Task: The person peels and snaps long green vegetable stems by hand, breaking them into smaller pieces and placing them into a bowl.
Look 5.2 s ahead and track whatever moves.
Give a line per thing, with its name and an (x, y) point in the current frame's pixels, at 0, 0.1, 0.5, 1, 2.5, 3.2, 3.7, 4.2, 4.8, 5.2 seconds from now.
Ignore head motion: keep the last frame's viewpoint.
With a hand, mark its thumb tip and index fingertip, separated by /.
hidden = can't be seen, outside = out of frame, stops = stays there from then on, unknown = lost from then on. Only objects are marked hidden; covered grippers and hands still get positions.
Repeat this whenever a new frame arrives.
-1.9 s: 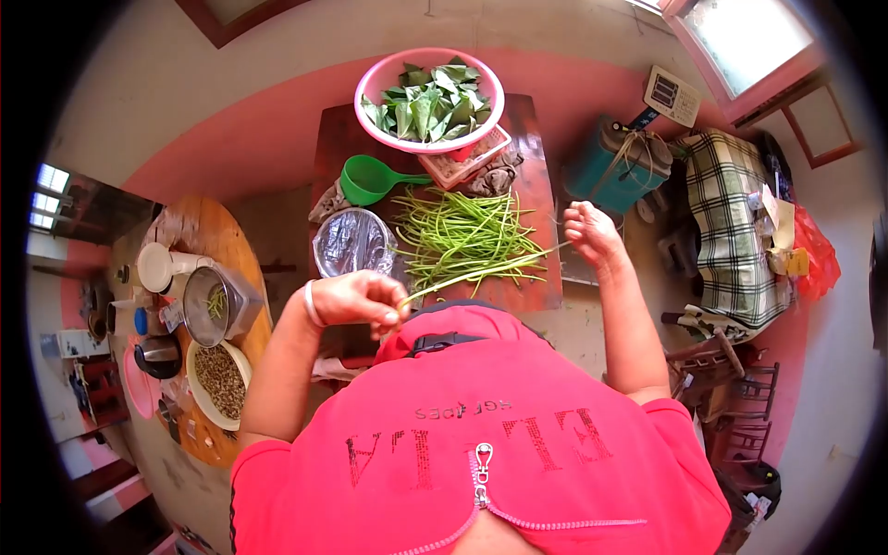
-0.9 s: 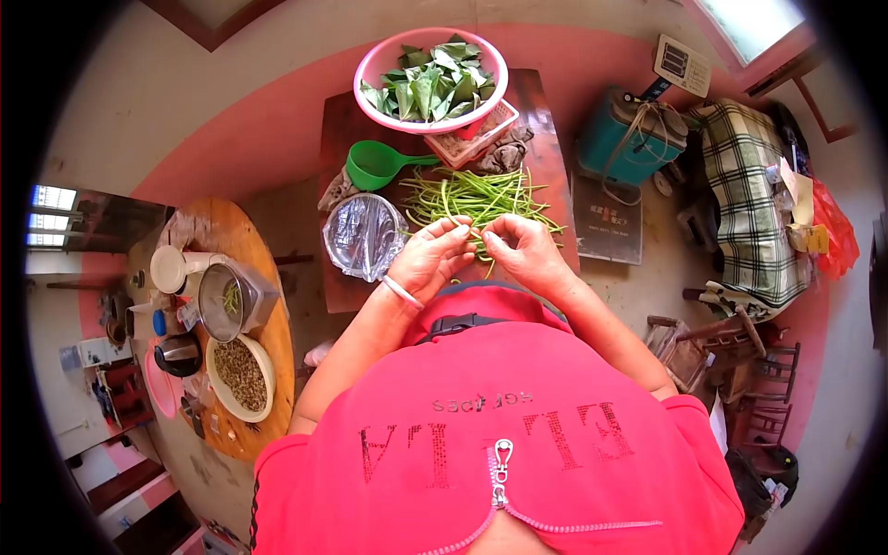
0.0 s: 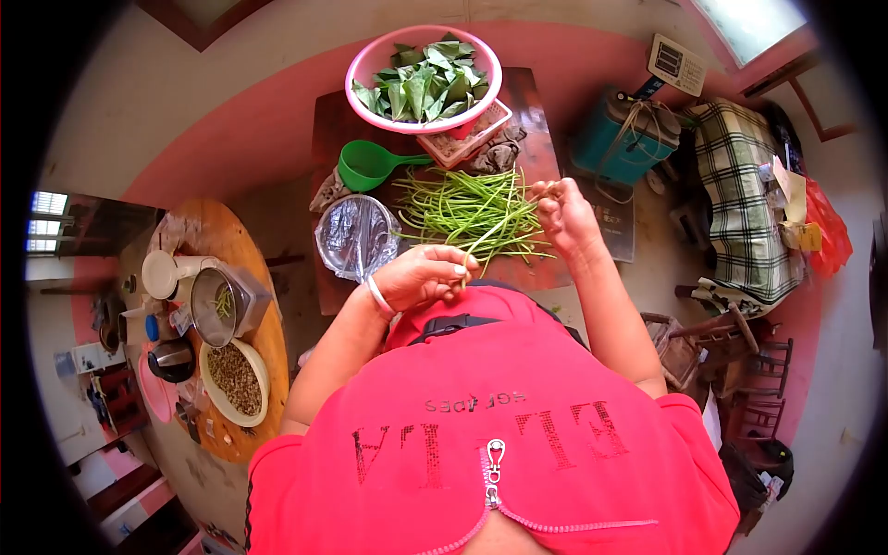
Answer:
long green vegetable stem: (486, 236) (484, 238) (459, 275) (429, 221) (488, 247) (437, 272) (510, 234) (489, 236) (520, 237) (460, 202)
left hand: (462, 273)/(473, 266) (444, 277)/(455, 273) (372, 319)/(378, 321) (456, 247)/(462, 235) (457, 273)/(467, 271) (397, 295)/(407, 295) (478, 273)/(487, 275) (437, 250)/(443, 254) (427, 237)/(441, 239) (460, 238)/(470, 238)
right hand: (555, 183)/(546, 187) (570, 182)/(572, 190) (643, 214)/(642, 219) (487, 253)/(487, 251) (552, 199)/(544, 203) (657, 258)/(656, 264) (542, 198)/(517, 199) (531, 220)/(520, 224) (565, 190)/(542, 213) (508, 203)/(503, 200)

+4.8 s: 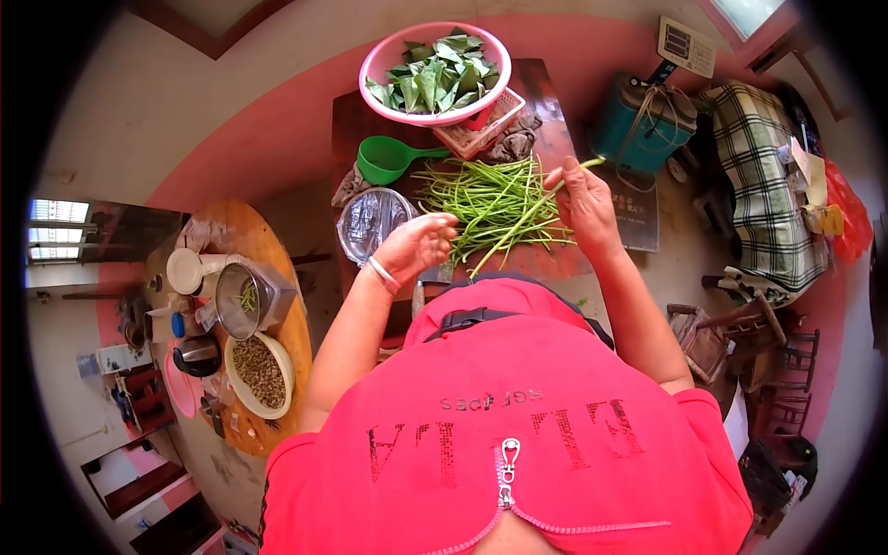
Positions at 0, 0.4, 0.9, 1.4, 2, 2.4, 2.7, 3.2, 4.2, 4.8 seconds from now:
long green vegetable stem: (530, 212) (470, 183) (455, 185) (479, 184) (491, 202) (491, 196) (514, 204) (508, 228) (496, 234) (501, 240)
left hand: (440, 220)/(455, 221) (472, 218)/(482, 218) (465, 209)/(475, 208) (484, 219)/(494, 223) (459, 232)/(468, 236) (470, 235)/(479, 242) (477, 253)/(489, 254) (466, 269)/(478, 271) (467, 252)/(470, 254) (479, 253)/(483, 257)
right hand: (571, 163)/(551, 188) (517, 181)/(514, 180) (500, 241)/(500, 232) (513, 219)/(518, 218) (685, 185)/(683, 192) (589, 191)/(582, 199) (543, 171)/(538, 174) (536, 185)/(534, 183) (524, 217)/(530, 215) (521, 215)/(524, 215)

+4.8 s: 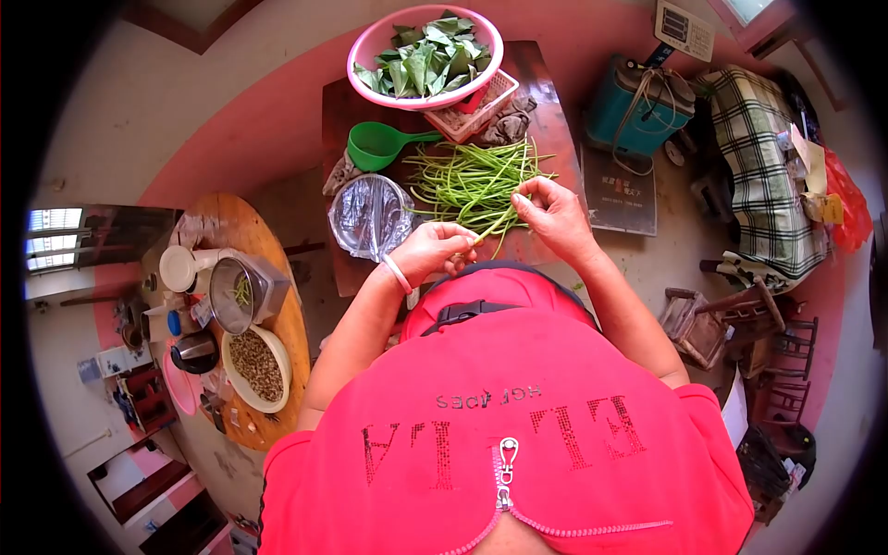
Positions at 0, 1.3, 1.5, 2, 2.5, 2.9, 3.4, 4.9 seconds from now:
long green vegetable stem: (495, 225) (474, 235) (478, 231) (472, 230) (482, 222) (487, 227) (495, 225) hidden
left hand: (473, 239)/(477, 243) (459, 226)/(458, 232) (466, 223)/(475, 230) (471, 227)/(467, 228) (483, 224)/(483, 233) (487, 228)/(486, 236) (482, 212)/(493, 216) (379, 287)/(384, 287)
right hand: (515, 199)/(519, 199) (493, 218)/(500, 218) (496, 209)/(497, 209) (488, 223)/(495, 223) (491, 220)/(495, 221) (497, 218)/(499, 227) (517, 222)/(521, 220) (573, 241)/(580, 243)

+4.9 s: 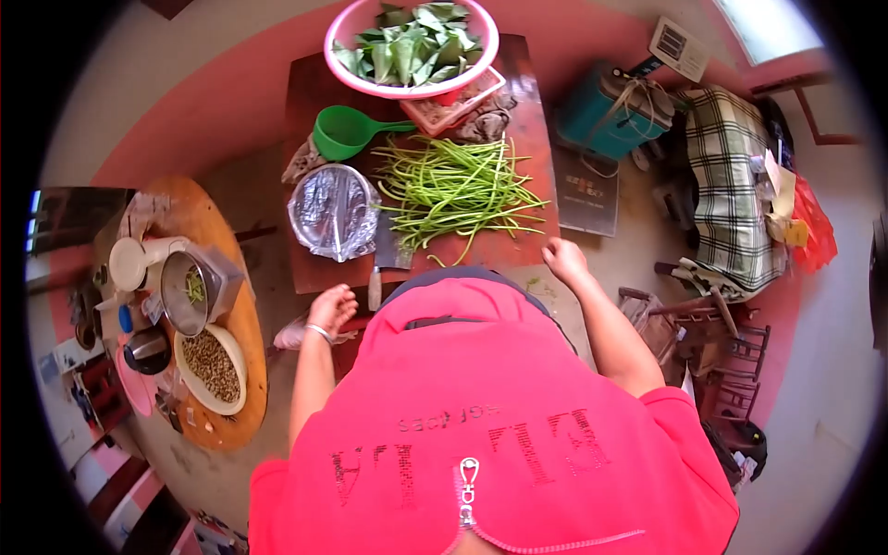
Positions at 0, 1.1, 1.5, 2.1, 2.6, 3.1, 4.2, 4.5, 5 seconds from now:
long green vegetable stem: hidden (521, 213) (529, 223) (538, 227) (529, 217) (533, 209) (459, 168) (477, 217) (461, 215)
left hand: (341, 287)/(346, 287) (428, 281)/(429, 280) (523, 219)/(528, 233) (526, 222)/(532, 227) (525, 220)/(527, 224) (540, 231)/(543, 235) (481, 208)/(491, 202) (474, 223)/(485, 216) (465, 229)/(474, 222)
right hand: (544, 250)/(550, 251) (553, 213)/(555, 210) (548, 230)/(547, 225) (567, 233)/(559, 229) (565, 233)/(560, 230) (559, 211)/(558, 214) (534, 230)/(524, 227) (508, 254)/(507, 246) (497, 257)/(500, 250)

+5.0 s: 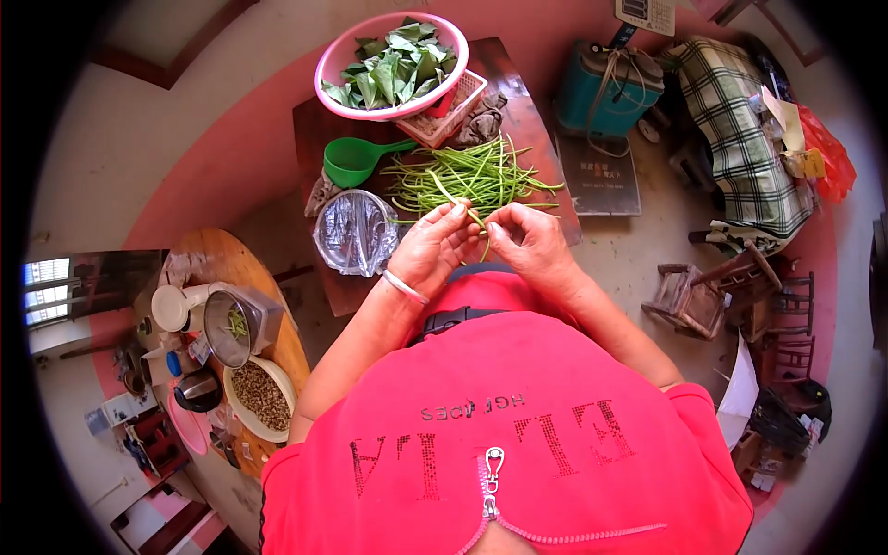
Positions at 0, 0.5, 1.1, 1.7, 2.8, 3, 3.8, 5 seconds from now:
long green vegetable stem: (451, 198) (474, 223) (464, 190) (444, 194) (449, 184) (454, 193) (467, 215) (498, 239)
left hand: (457, 210)/(466, 203) (478, 236)/(481, 217) (418, 192)/(426, 186) (352, 187)/(359, 181) (393, 176)/(386, 156) (403, 195)/(417, 168) (432, 211)/(433, 207) (460, 199)/(459, 197)
right hand: (492, 230)/(495, 224) (487, 224)/(487, 229) (564, 166)/(549, 168) (647, 231)/(649, 235) (489, 207)/(496, 203) (490, 204)/(506, 205) (500, 237)/(511, 237) (492, 225)/(500, 209)

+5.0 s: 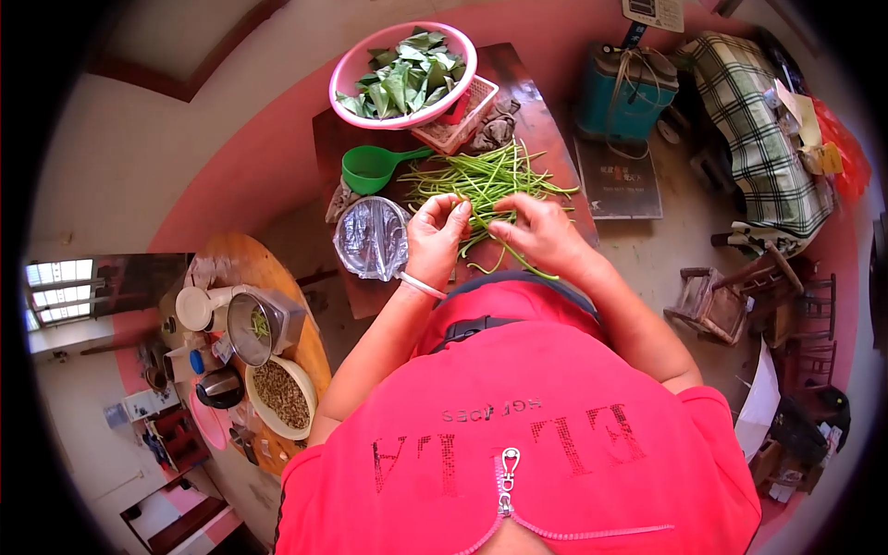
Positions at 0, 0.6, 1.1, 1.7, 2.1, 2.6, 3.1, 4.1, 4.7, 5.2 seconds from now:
long green vegetable stem: (502, 243) (499, 240) (496, 197) (497, 225) (475, 211) (476, 228) (482, 221) (483, 209) (507, 240) (503, 227)
left hand: (465, 204)/(464, 203) (467, 206)/(467, 203) (421, 194)/(424, 190) (438, 203)/(442, 201) (415, 196)/(418, 187) (445, 234)/(441, 232) (454, 219)/(449, 220) (457, 187)/(454, 186) (474, 195)/(474, 192) (458, 193)/(457, 191)
right hand: (495, 229)/(504, 214) (505, 196)/(506, 197) (609, 198)/(606, 203) (597, 224)/(603, 206) (502, 231)/(515, 234) (501, 235)/(519, 238) (505, 233)/(519, 239) (493, 223)/(500, 212) (486, 177)/(491, 179) (530, 172)/(524, 181)

